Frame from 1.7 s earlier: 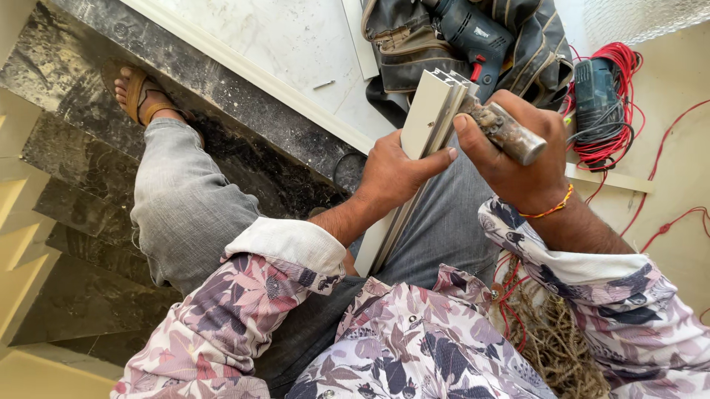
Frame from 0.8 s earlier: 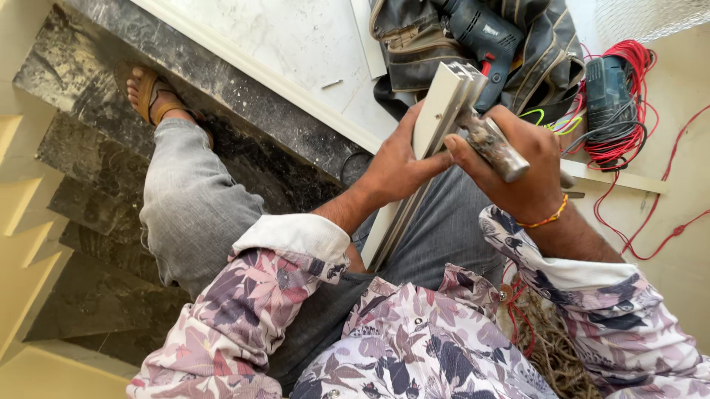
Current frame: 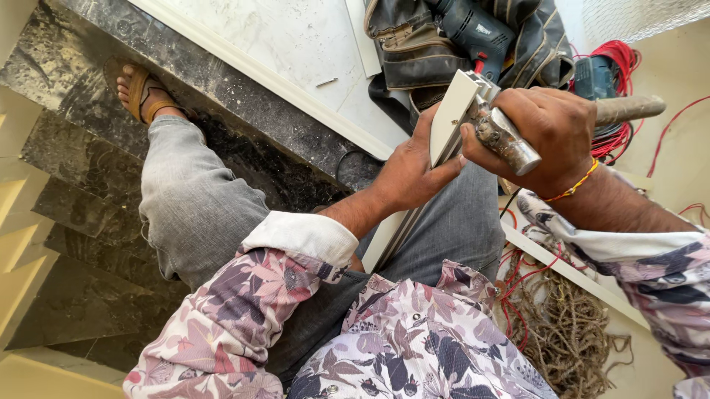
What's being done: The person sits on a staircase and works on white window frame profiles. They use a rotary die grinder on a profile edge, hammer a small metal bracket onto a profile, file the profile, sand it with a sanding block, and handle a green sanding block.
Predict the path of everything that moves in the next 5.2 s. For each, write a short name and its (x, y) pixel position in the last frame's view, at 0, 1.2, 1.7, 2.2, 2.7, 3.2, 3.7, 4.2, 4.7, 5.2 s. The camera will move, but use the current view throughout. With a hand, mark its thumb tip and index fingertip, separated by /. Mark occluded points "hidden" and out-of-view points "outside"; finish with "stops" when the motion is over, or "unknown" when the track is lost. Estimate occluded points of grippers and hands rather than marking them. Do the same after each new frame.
white window frame profile: (427, 168) (418, 166) (413, 146) (286, 28) (325, 12) (425, 128) (417, 151) (418, 161) (415, 169) (406, 164)
hammer with wooden handle: (527, 131) (494, 150) (489, 135) (486, 168) (472, 103) (540, 100) (559, 97) (532, 115) (543, 105) (506, 118)
left hand: (460, 160)/(444, 97) (452, 146)/(429, 91) (446, 131)/(423, 78) outside outside (426, 175)/(426, 111) (452, 142)/(448, 125) (458, 147)/(441, 117) (460, 155)/(438, 122) (447, 145)/(421, 122)
right hand: (463, 129)/(502, 122) (443, 131)/(474, 132) (440, 130)/(467, 128) (529, 91)/(520, 96) (533, 16)/(534, 14) (518, 104)/(544, 69) (510, 106)/(538, 86) (478, 113)/(514, 100) (478, 122)/(514, 97) (465, 101)/(486, 118)

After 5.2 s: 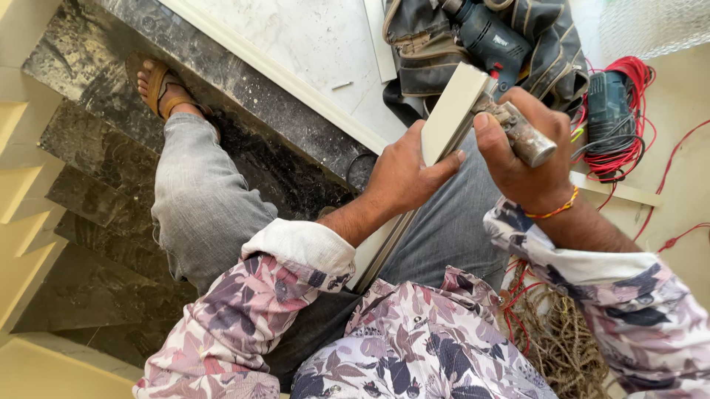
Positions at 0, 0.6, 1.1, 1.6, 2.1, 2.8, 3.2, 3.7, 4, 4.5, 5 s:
white window frame profile: (419, 172) (418, 172) (422, 168) (429, 177) (431, 181) (429, 178) (422, 178) (415, 167) (420, 157) (366, 100) (312, 59)
hammer with wooden handle: (521, 133) (490, 153) (534, 165) (540, 149) (555, 145) (518, 162) (496, 168) (518, 172) (540, 90) (444, 69) (406, 120)
left hand: (461, 156)/(436, 131) (461, 147)/(433, 129) (464, 161)/(443, 143) (474, 175)/(453, 154) (472, 181)/(448, 163) (467, 175)/(444, 154) (462, 167)/(437, 151) (452, 148)/(442, 130) (448, 140)/(448, 116) (385, 142)/(360, 95) (322, 110)/(290, 68)
right hand: (482, 115)/(502, 132) (453, 143)/(476, 146) (487, 159)/(507, 156) (493, 143)/(525, 138) (496, 148)/(526, 134) (482, 147)/(510, 158) (463, 157)/(484, 167) (474, 180)/(488, 165) (495, 89)/(505, 69) outside (354, 60)/(358, 63)

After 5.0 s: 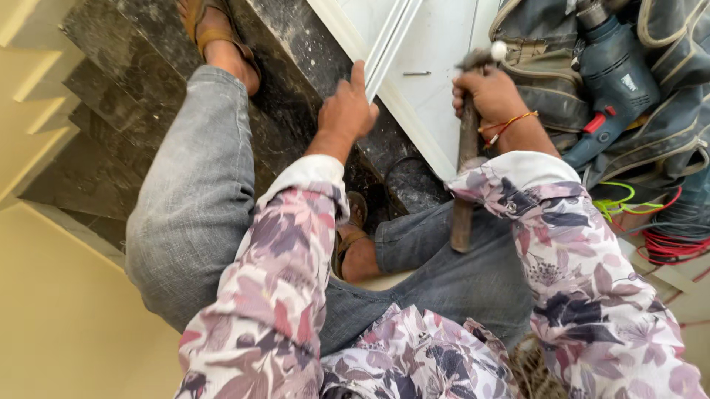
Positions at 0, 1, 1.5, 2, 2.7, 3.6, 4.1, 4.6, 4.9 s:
white window frame profile: (389, 42) (390, 53) (390, 54) (393, 55) (432, 89) (593, 137) (608, 140) (610, 132) (627, 127)
hammer with wooden handle: (468, 142) (448, 51) (444, 58) (461, 85) (550, 146) (561, 164) stops
left hand: (380, 104)/(360, 44) (383, 99)/(365, 47) (384, 100)/(362, 51) (383, 103)/(362, 54) (458, 81)/(425, 28) (565, 141)/(578, 122) (585, 130)/(587, 122) (592, 131)/(608, 113) (572, 149)/(615, 104)
right hand: (440, 64)/(442, 66) (420, 36)/outside (416, 40)/outside (436, 74)/(483, 21) (563, 182)/(588, 146) unknown

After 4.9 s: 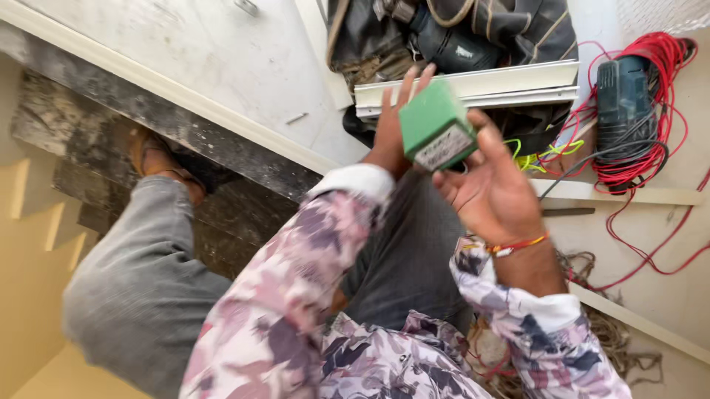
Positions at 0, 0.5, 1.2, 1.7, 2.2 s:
green block-shaped box with white label: (437, 125) (331, 264) (318, 268) (310, 262) (307, 270)
left hand: (440, 124)/(445, 75) (316, 292)/(327, 216) (303, 292)/(304, 232) (315, 274)/(297, 229) (314, 275)/(305, 234)
right hand: (494, 127)/(471, 110) (377, 269)/(350, 231) (316, 302)/(319, 246) (312, 288)/(301, 246) (311, 296)/(294, 263)

